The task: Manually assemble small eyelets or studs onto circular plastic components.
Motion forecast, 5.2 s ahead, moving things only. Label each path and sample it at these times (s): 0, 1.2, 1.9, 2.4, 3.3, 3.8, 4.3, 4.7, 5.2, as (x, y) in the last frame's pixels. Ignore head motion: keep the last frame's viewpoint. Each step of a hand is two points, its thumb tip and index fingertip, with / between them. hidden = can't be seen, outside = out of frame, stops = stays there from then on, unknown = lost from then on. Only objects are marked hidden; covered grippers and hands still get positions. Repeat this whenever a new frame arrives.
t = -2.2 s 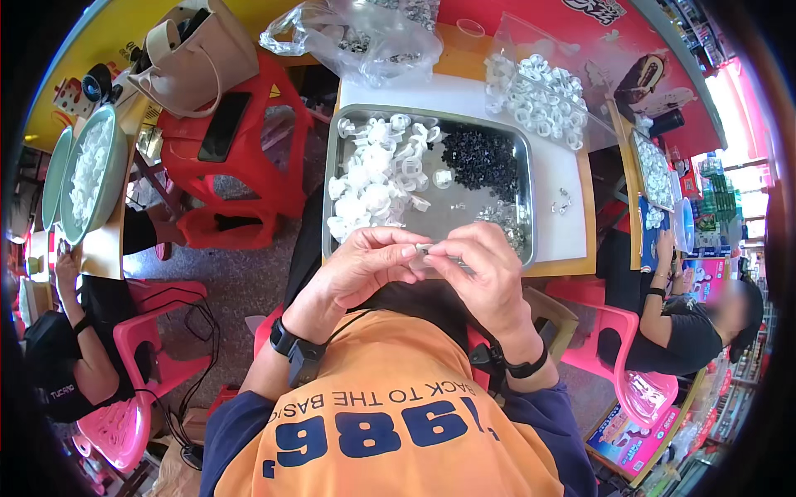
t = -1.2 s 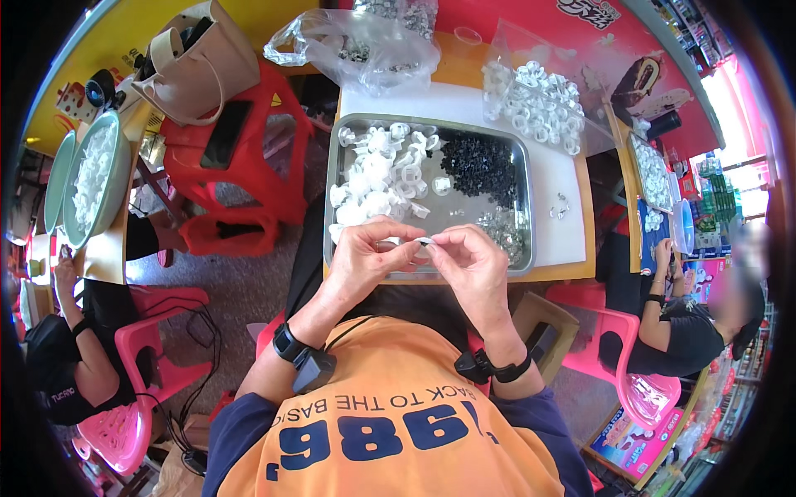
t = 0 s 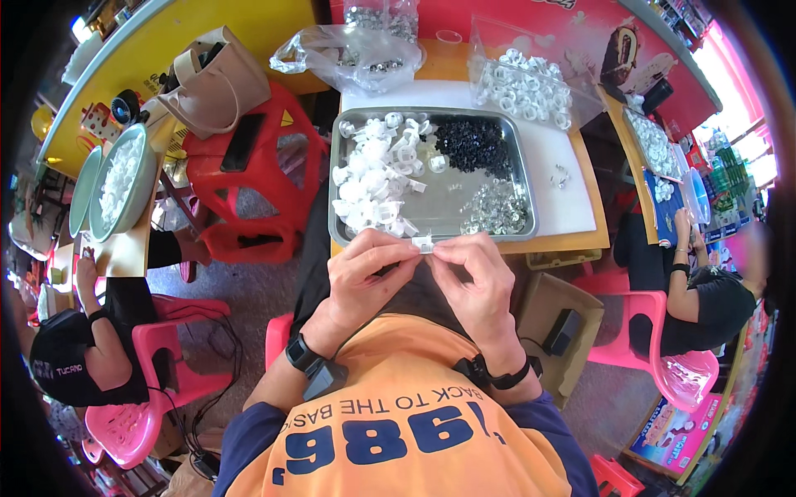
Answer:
white circular plastic component: (438, 163) (438, 163) (420, 242) (405, 258) (407, 238) (403, 237) (407, 241) (409, 244) (411, 247)
small metal clip: hidden hidden hidden (456, 189) (408, 231) (397, 243) (392, 248) (393, 251) hidden
left hand: (411, 254)/(414, 244) (279, 222)/(321, 247) (404, 256)/(404, 227) (395, 259)/(401, 245) (376, 226)/(400, 220) (367, 231)/(389, 217) (382, 239)/(397, 229) (384, 242)/(399, 233) (386, 244)/(401, 235)
right hand: (434, 253)/(442, 248) (479, 108)/(478, 100) (419, 236)/(407, 229) (463, 188)/(463, 183) (410, 242)/(404, 234) (403, 248)/(402, 237) (398, 253)/(400, 245) (402, 257)/(407, 252) (403, 256)/(410, 251)

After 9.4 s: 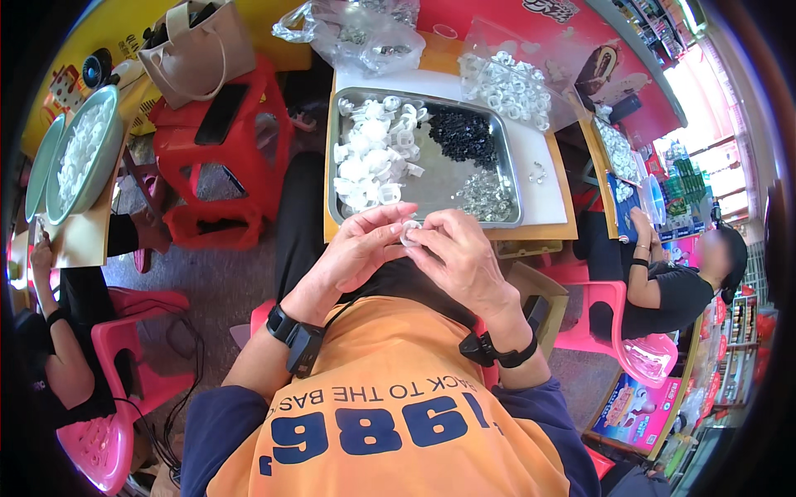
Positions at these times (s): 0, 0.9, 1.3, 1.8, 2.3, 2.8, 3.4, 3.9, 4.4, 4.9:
white circular plastic component: (410, 231) (406, 236) (403, 234) (405, 240) (407, 243) stops
small black insert: hidden hidden (459, 169) (451, 212) (445, 221) (420, 229) (408, 234) stops
left hand: (397, 223)/(411, 207) (393, 237)/(406, 215) (392, 230)/(406, 215) (390, 227)/(403, 221) (391, 230)/(404, 224) (388, 227)/(408, 226) (391, 230)/(406, 230) stops
right hand: (418, 245)/(414, 233) (455, 159)/(458, 157) (466, 167)/(462, 165) (457, 218)/(449, 202) (450, 224)/(444, 212) (426, 233)/(424, 221) (416, 238)/(415, 229) (418, 239)/(421, 233) (419, 239)/(421, 233) (422, 234)/(425, 230)

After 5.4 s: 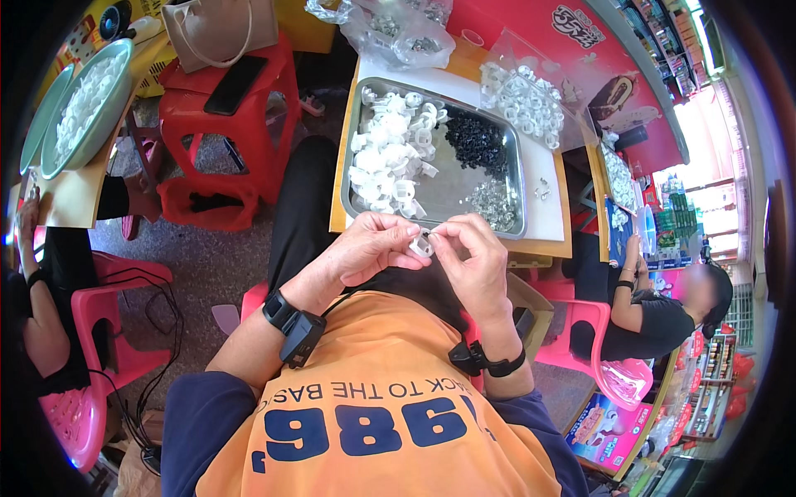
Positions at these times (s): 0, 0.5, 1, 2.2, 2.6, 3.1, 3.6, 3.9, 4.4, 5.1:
white circular plastic component: (422, 245) (422, 246) (430, 245) (455, 193) (476, 179) (487, 173) (489, 173) (490, 176) (486, 181) (490, 191)
left hand: (411, 224)/(422, 235) (413, 230)/(424, 236) (418, 226)/(433, 230) (434, 200)/(442, 189) (451, 190)/(466, 174) (463, 185)/(485, 169) (467, 186)/(485, 171) (471, 183)/(483, 172) (467, 188)/(470, 179) (475, 207)/(482, 195)
right hand: (435, 238)/(439, 231) (431, 242)/(436, 236) (445, 235)/(448, 226) (458, 200)/(470, 193) (475, 192)/(495, 178) (480, 185)/(503, 175) (487, 185)/(506, 178) (484, 189)/(507, 179) (487, 191)/(505, 181) (487, 202)/(506, 186)

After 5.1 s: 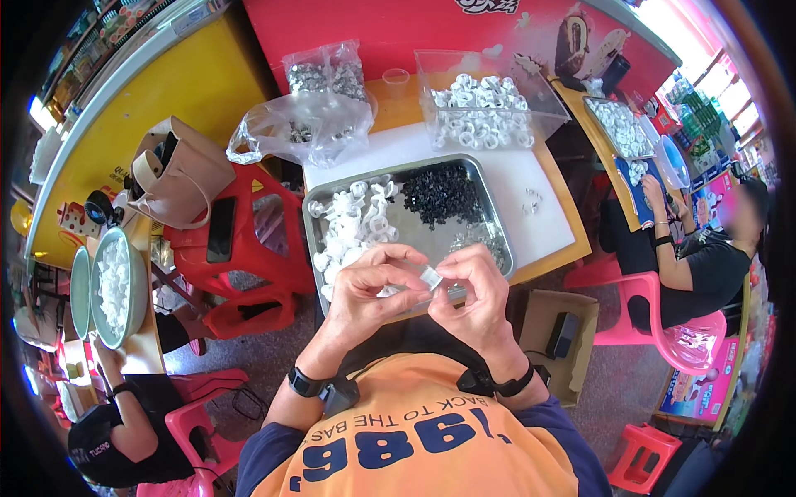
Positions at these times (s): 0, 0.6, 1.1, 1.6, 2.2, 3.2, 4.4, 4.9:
white circular plastic component: (395, 252) (395, 252) (395, 252) (395, 252) (395, 252) (401, 250) (380, 263) (387, 267)
left hand: (421, 297)/(421, 287) (413, 278)/(411, 267) (407, 279)/(407, 270) (409, 281)/(408, 274) (409, 287)/(410, 279) (329, 258)/(338, 259) (367, 265)/(374, 252) (375, 268)/(382, 256)
right hand: (435, 284)/(441, 268) (431, 275)/(439, 266) (430, 278)/(435, 273) (429, 280)/(435, 276) (430, 285)/(435, 282) (406, 251)/(407, 236) (480, 214)/(479, 210) (470, 225)/(467, 225)

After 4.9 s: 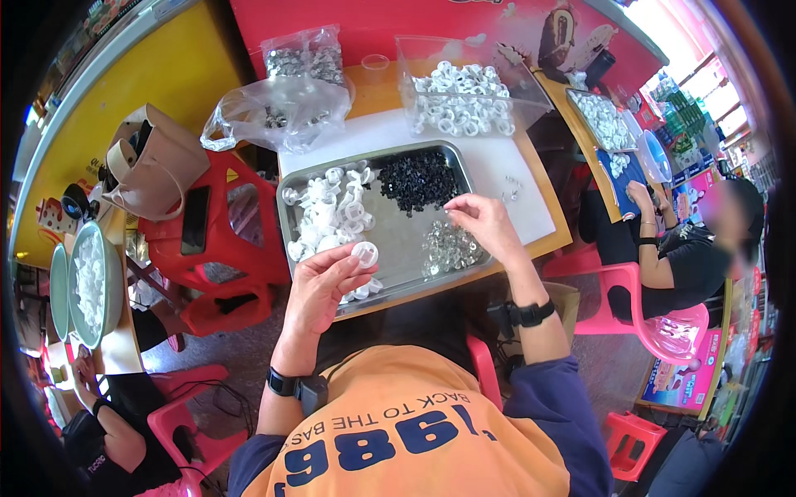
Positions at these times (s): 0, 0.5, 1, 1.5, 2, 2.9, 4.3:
small metal clip: (443, 207) (417, 234) (396, 240) (381, 250) (378, 255) hidden hidden
left hand: (352, 256)/(359, 243) (358, 254)/(367, 238) (352, 251)/(364, 237) (357, 255)/(366, 237) (360, 260)/(367, 241) (364, 266)/(370, 252) (360, 260)/(369, 246)
right hand: (450, 212)/(447, 212) (426, 235)/(414, 230) (406, 242)/(398, 231) (389, 253)/(387, 244) (383, 259)/(385, 250) (384, 267)/(382, 258) (386, 260)/(381, 253)

